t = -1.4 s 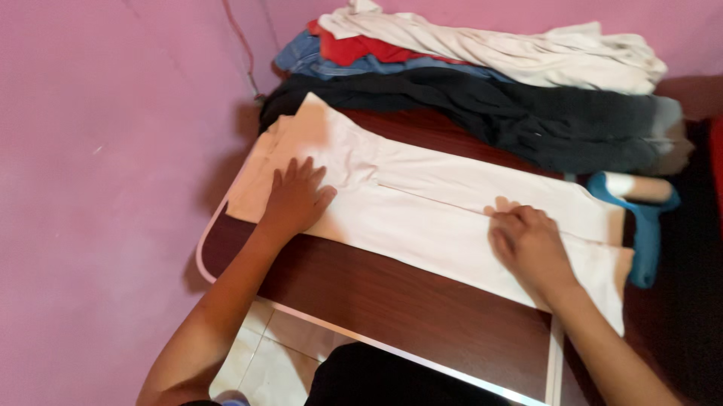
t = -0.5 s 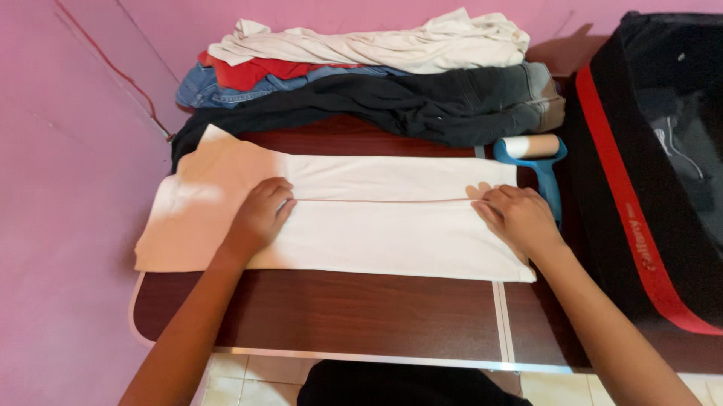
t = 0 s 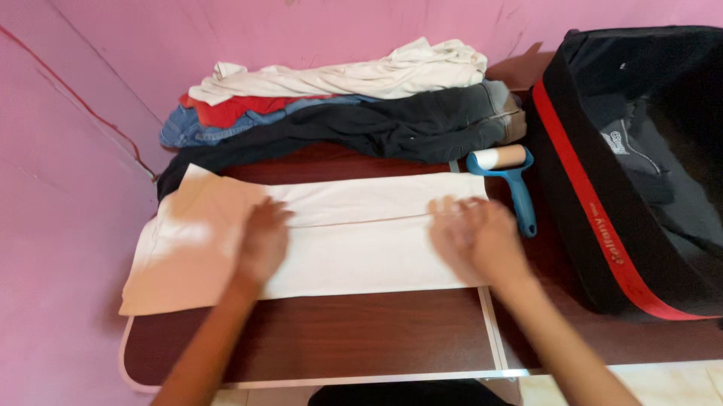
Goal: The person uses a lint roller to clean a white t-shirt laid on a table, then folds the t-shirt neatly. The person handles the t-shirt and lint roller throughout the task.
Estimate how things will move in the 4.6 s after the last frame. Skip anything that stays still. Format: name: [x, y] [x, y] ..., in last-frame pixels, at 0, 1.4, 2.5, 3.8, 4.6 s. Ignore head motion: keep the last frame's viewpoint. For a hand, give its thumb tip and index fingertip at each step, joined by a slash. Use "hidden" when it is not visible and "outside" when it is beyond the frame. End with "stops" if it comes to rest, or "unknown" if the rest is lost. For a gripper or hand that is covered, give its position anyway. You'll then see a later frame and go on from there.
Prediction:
white t-shirt: [311, 235] [311, 216] [279, 216] [287, 222] [311, 222]
left hand: [284, 221]/[292, 209] [360, 229]/[370, 200] [150, 276]/[160, 266] [179, 241]/[165, 219] [207, 241]/[184, 215]
right hand: [451, 226]/[463, 200] [381, 235]/[395, 194] [241, 218]/[240, 202] [220, 245]/[200, 230] [365, 207]/[360, 179]

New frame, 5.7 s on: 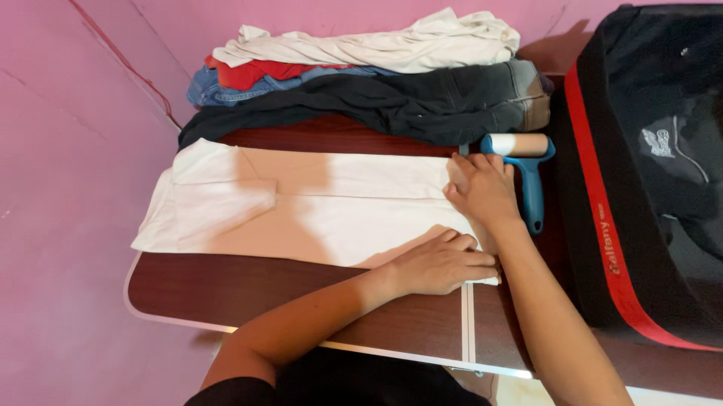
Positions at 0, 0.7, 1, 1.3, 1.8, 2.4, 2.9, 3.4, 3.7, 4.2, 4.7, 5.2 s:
white t-shirt: [325, 206] [328, 207] [333, 217] [333, 217] [311, 220] [255, 212] [261, 209] [255, 211] [265, 214] [343, 228] [342, 236] [342, 236]
left hand: [471, 277]/[496, 278] [481, 297]/[491, 303] [490, 311]/[502, 314] [488, 311]/[502, 313] [459, 305]/[465, 306] [273, 263]/[258, 258] [260, 247]/[252, 243] [251, 226]/[249, 218] [258, 233]/[259, 215] [324, 263]/[335, 233] [269, 192]/[248, 169] [323, 218]/[318, 205]
right hand: [449, 188]/[456, 157] [478, 182]/[489, 177] [489, 189]/[491, 174] [493, 183]/[497, 174] [468, 173]/[462, 169] [296, 156]/[293, 152] [291, 159]/[289, 154] [304, 170]/[308, 150] [345, 180]/[352, 161] [428, 183]/[420, 169] [402, 209]/[395, 190] [439, 190]/[439, 172]

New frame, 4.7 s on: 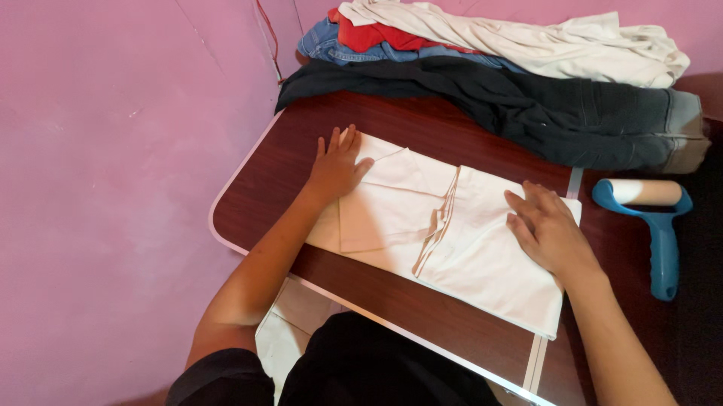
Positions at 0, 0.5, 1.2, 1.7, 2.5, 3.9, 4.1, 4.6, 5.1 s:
left hand: [371, 162]/[356, 133] [421, 204]/[418, 189] [438, 256]/[417, 243] [437, 253]/[435, 237] [421, 253]/[432, 211] [475, 174]/[475, 173] [476, 166]/[481, 161] [543, 394]/[592, 351] [504, 254]/[502, 206]
right hand: [512, 219]/[509, 196] [558, 211]/[563, 191] [492, 178]/[491, 155] [467, 165]/[465, 161] [461, 167]/[458, 152] [590, 213]/[587, 199] [581, 214]/[586, 202] [565, 224]/[570, 207] [527, 243]/[529, 208]

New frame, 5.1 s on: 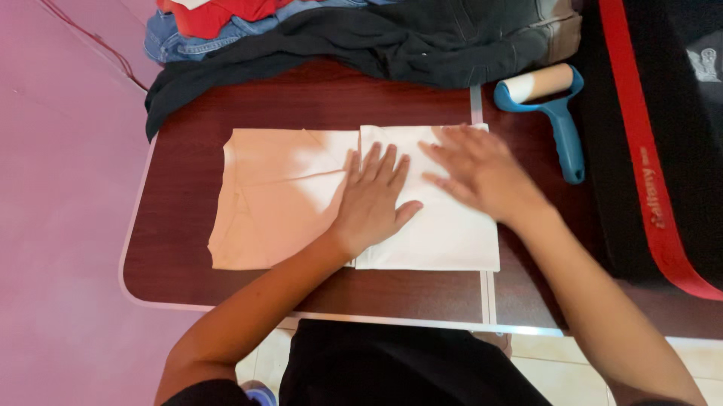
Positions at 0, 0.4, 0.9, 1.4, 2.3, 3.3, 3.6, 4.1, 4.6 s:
white t-shirt: [354, 200] [354, 200] [354, 200] [354, 200] [354, 200] [349, 190] [361, 186] [368, 183] [354, 181]
left hand: [423, 201]/[407, 152] [388, 197]/[368, 155] [379, 212]/[361, 168] [397, 159]/[382, 121] [364, 166]/[369, 134] [472, 261]/[472, 258] [473, 266]/[471, 260] [470, 271]/[471, 266] [416, 274]/[433, 265]
right hand: [439, 184]/[430, 146] [422, 194]/[421, 151] [363, 172]/[362, 134] [417, 162]/[451, 121] [376, 325]/[363, 290] [457, 117]/[468, 114] [471, 113]/[475, 110] [482, 109]/[492, 108] [465, 51]/[465, 46]

